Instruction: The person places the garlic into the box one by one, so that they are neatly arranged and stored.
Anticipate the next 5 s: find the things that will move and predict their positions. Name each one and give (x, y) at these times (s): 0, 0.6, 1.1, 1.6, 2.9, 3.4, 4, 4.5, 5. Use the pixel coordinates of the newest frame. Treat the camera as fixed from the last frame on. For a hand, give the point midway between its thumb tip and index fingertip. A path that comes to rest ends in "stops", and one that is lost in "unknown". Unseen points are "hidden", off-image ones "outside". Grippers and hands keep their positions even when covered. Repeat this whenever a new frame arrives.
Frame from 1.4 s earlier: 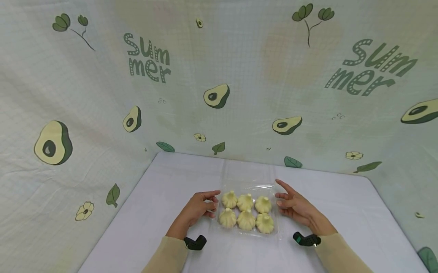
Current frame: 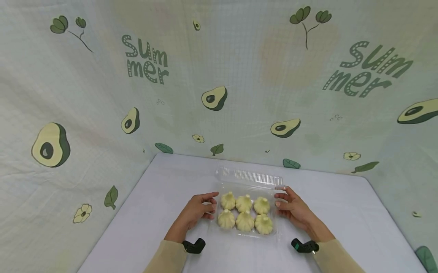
left hand: (217, 203) (216, 203) (215, 200) (214, 201) (215, 198) (214, 211) (216, 225) stops
right hand: (278, 198) (280, 198) (279, 201) (281, 208) (277, 238) stops

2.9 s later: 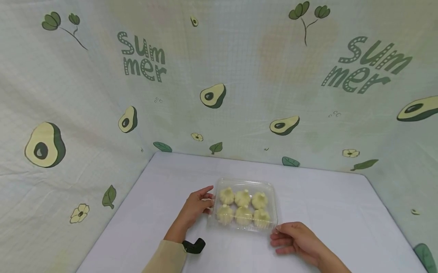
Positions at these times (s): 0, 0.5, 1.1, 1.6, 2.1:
left hand: (214, 197) (213, 210) (215, 223) stops

